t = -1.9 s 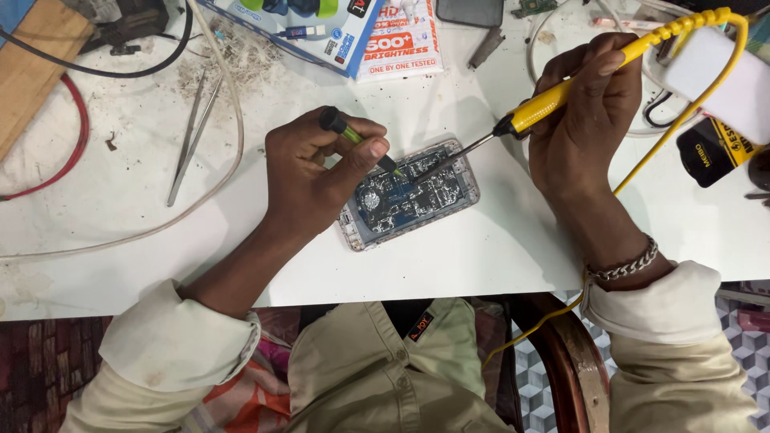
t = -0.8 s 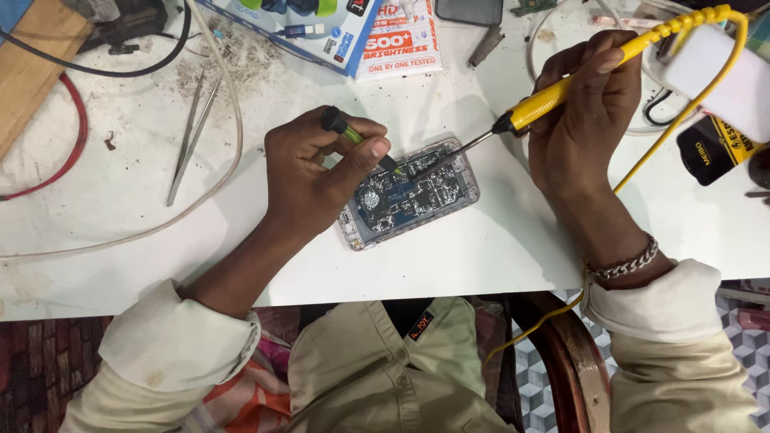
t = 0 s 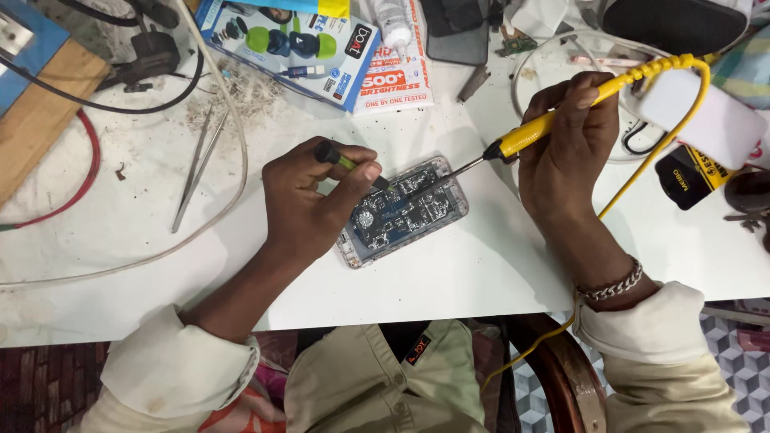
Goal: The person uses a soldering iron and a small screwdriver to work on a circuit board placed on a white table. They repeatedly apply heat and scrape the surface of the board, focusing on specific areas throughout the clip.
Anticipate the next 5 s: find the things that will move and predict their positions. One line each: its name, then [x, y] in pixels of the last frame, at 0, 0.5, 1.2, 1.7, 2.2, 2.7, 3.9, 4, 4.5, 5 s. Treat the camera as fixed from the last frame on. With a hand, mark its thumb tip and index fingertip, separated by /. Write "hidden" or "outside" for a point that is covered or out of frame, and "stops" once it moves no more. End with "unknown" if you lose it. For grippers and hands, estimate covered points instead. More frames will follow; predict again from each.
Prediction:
yellow soldering iron: [541, 126] [546, 123] [546, 120] [549, 124] [549, 124] [545, 129] [548, 133] [548, 133] [549, 131] [527, 140]
blue circuit board: [404, 213] [404, 210] [401, 209] [404, 211] [405, 213] [404, 217] [411, 218] [411, 218] [413, 235] [409, 233]
silver phone frame: [401, 213] [401, 213] [401, 213] [401, 213] [401, 213] [399, 211] [407, 214] [406, 214] [406, 229] [404, 228]
left hand: [371, 168]/[370, 157] [360, 159]/[357, 150] [364, 161]/[361, 148] [361, 154]/[358, 150] [365, 159]/[362, 150] [365, 160]/[364, 153] [368, 164]/[361, 172] [368, 164]/[360, 173] [366, 161]/[354, 177] [365, 160]/[353, 174]
right hand: [597, 90]/[566, 101] [603, 87]/[571, 102] [604, 92]/[576, 100] [607, 91]/[575, 99] [606, 93]/[576, 101] [606, 93]/[569, 104] [604, 95]/[573, 100] [604, 97]/[572, 101] [611, 94]/[577, 104] [579, 106]/[550, 117]

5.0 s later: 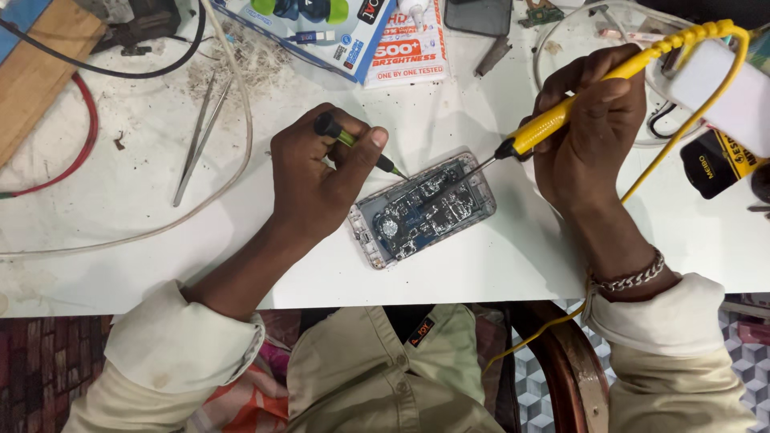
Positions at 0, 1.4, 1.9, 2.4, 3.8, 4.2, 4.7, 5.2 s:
yellow soldering iron: [556, 118] [537, 134] [541, 129] [539, 144] [578, 115] stops
small black and green screwdriver: [362, 149] [367, 149] [367, 148] [368, 148] [372, 167] stops
blue circuit board: [425, 214] [429, 215] [432, 210] [434, 206] [431, 200] stops
left hand: [380, 133]/[367, 148] [386, 138]/[370, 150] [386, 138]/[370, 148] [385, 138]/[371, 149] [389, 159]/[380, 172] [393, 163]/[383, 173] [399, 165]/[387, 173] [399, 165]/[385, 174]
right hand: [621, 82]/[583, 93] [596, 130]/[567, 104] [601, 115]/[579, 97] [595, 122]/[566, 110] [678, 75]/[613, 87] [677, 76]/[611, 85] [659, 65]/[609, 81] [654, 74]/[610, 88]

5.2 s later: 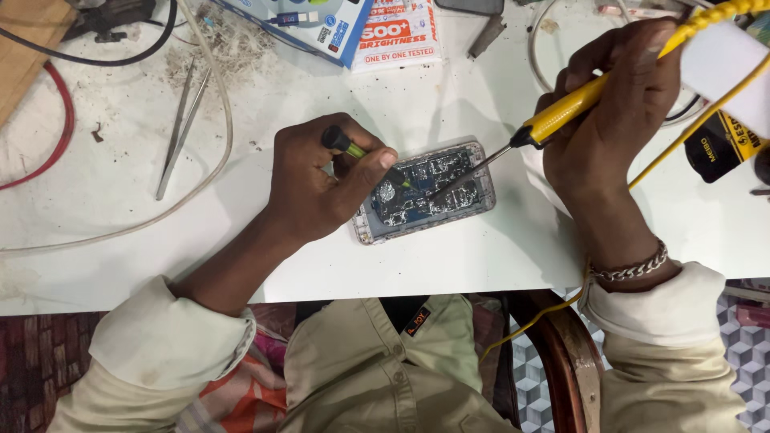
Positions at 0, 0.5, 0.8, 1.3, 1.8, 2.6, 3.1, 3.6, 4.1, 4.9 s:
yellow soldering iron: [574, 103] [573, 103] [580, 101] [568, 108] [578, 104] [573, 108] [569, 108] [609, 92] [621, 99] [624, 105]
small black and green screwdriver: [367, 160] [369, 159] [370, 159] [370, 159] [371, 158] [374, 158] [372, 158] [344, 134] [346, 138] [345, 153]
left hand: [393, 154]/[378, 163] [394, 151]/[378, 161] [394, 153]/[377, 162] [392, 151]/[375, 161] [393, 150]/[376, 160] [395, 149]/[377, 159] [394, 150]/[378, 158] [358, 119]/[353, 141] [362, 123]/[358, 136] [360, 140]/[363, 148]
right hand: [659, 54]/[611, 70] [661, 51]/[610, 71] [668, 49]/[618, 63] [664, 49]/[610, 68] [674, 46]/[618, 75] [671, 51]/[611, 73] [673, 53]/[611, 75] [727, 46]/[649, 67] [728, 53]/[660, 69] [719, 51]/[665, 67]

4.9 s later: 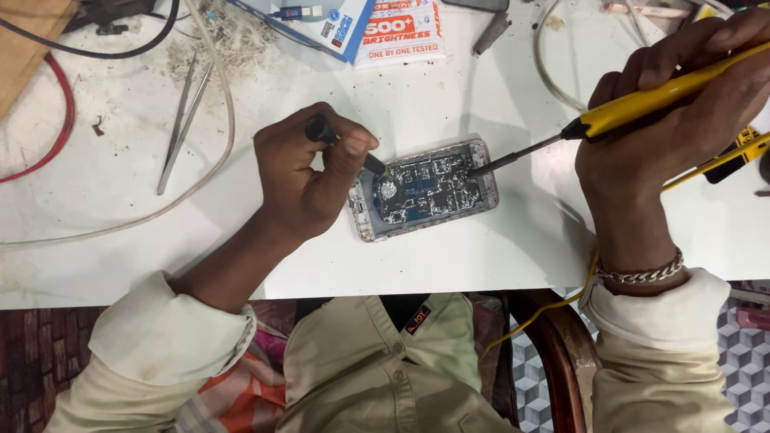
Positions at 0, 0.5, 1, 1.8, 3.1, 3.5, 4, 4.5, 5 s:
yellow soldering iron: [638, 103] [637, 105] [633, 110] [614, 104] [633, 125] [635, 124] [636, 125] [634, 135] [645, 127]
small black and green screwdriver: [349, 149] [354, 150] [356, 157] [355, 154] [360, 159] stops
left hand: [365, 135]/[367, 144] [370, 138]/[368, 146] [379, 143]/[370, 158] [378, 138]/[369, 154] [383, 143]/[366, 160] [383, 144]/[365, 161] [383, 143]/[367, 157] [383, 142]/[365, 158] [389, 147]/[364, 161]
right hand: [741, 49]/[681, 64] [734, 47]/[684, 63] [726, 47]/[687, 61] [643, 55]/[635, 65] [659, 81]/[680, 76] [665, 77]/[682, 76] [663, 82]/[686, 83] [663, 92]/[686, 91] [697, 82]/[701, 84]

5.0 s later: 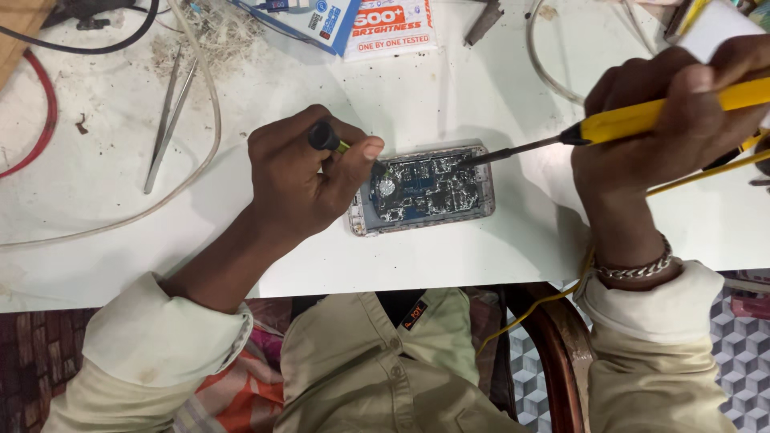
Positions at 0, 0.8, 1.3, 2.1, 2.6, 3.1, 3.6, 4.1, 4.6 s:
yellow soldering iron: [640, 118] [619, 120] [615, 116] [621, 113] [617, 113] [612, 112] [620, 113] [617, 112] [628, 105]
left hand: [380, 141]/[355, 155] [381, 144]/[354, 155] [383, 144]/[359, 154] [389, 156]/[362, 159] [392, 155]/[362, 158] [391, 153]/[365, 155] [390, 161]/[365, 164] [398, 167]/[379, 143] [365, 132]/[364, 113]
right hand: [693, 71]/[696, 74] [659, 76]/[679, 78] [657, 70]/[665, 77] [678, 60]/[670, 72] [670, 58]/[668, 70] [666, 60]/[660, 75] [674, 59]/[671, 71] [671, 59]/[667, 70] [676, 54]/[664, 78]

